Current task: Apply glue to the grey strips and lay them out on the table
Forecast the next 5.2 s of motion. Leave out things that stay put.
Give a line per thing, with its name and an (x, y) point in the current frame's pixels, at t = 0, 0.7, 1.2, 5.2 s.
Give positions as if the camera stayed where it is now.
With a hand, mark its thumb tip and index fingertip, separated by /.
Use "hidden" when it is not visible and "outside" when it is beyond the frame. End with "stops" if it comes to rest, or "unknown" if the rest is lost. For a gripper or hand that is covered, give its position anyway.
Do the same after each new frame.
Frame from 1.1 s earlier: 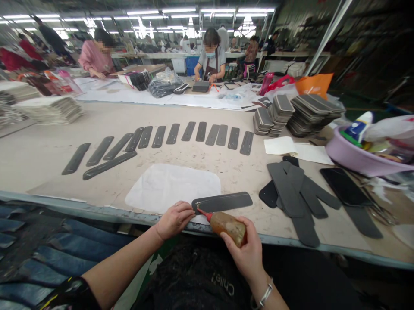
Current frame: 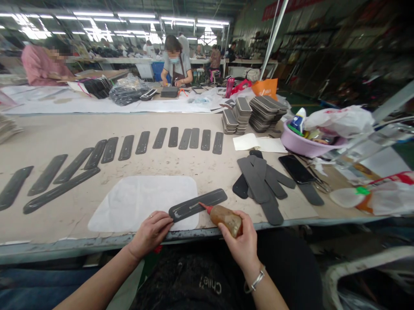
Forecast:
glue bottle with red nozzle: (224, 219) (249, 213) (249, 221) hidden
grey strip: (198, 205) (198, 205) (199, 204) (67, 203)
left hand: (171, 224)/(175, 221) (170, 223)/(174, 224) (171, 223)/(174, 223) (261, 202)/(255, 200)
right hand: (223, 224)/(234, 213) (245, 216)/(259, 209) (245, 225)/(260, 216) unknown

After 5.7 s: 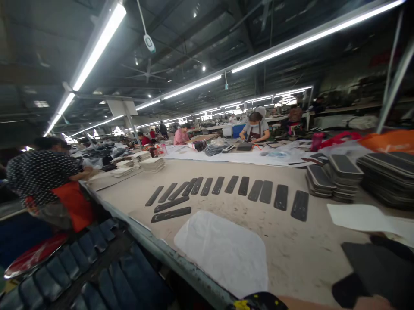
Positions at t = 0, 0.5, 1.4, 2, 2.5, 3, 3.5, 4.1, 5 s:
glue bottle with red nozzle: hidden outside outside (270, 293) outside (298, 307) (278, 309) outside outside
grey strip: outside (407, 296) (267, 257) (269, 257) (279, 265) (273, 261) (272, 259) (278, 264) (285, 265)

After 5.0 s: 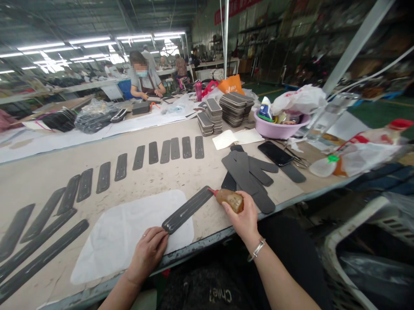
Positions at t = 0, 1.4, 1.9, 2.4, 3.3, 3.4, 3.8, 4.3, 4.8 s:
glue bottle with red nozzle: (229, 199) hidden hidden (234, 211) (286, 201) (287, 203) (289, 203) (238, 215) (196, 230)
grey strip: (188, 208) (137, 195) (121, 190) (124, 185) (119, 189) stops
grey strip: hidden hidden hidden hidden (240, 166) (239, 166) (237, 167) (191, 209) (190, 210)
left hand: (167, 238)/(169, 235) (108, 213)/(112, 215) (100, 206)/(97, 205) (115, 193)/(116, 192) (249, 190)/(247, 189) (247, 188)/(246, 190) (233, 181)/(235, 182) (157, 228)/(168, 226) (167, 241)/(173, 235)

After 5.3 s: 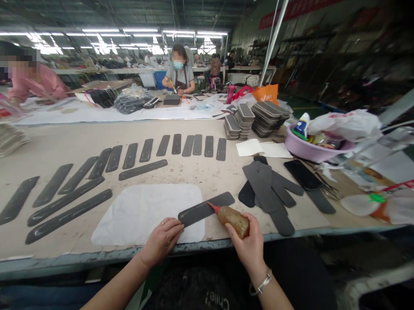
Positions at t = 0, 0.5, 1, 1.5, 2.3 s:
glue bottle with red nozzle: (232, 220) (244, 218) (212, 232) (241, 230) (245, 220)
right hand: (231, 224)/(242, 215) (239, 224)/(253, 213) (212, 238)/(221, 223) (238, 235)/(250, 223) (243, 226)/(255, 217)

